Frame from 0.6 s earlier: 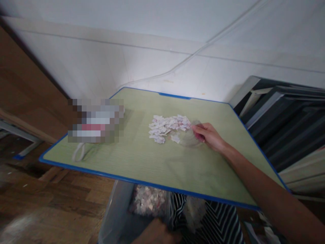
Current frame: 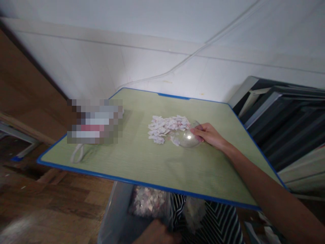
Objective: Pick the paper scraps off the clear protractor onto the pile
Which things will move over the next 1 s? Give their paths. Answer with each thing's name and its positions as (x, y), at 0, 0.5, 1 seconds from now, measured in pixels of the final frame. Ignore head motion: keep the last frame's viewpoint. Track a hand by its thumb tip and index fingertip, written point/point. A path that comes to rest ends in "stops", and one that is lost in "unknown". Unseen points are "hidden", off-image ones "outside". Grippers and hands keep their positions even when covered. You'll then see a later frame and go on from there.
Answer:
clear plastic protractor: (187, 136) (188, 136) (197, 146)
white paper scrap: (175, 140) (175, 140) (184, 156)
right hand: (189, 129)/(198, 139) (189, 130)/(198, 139) (192, 138)/(203, 144)

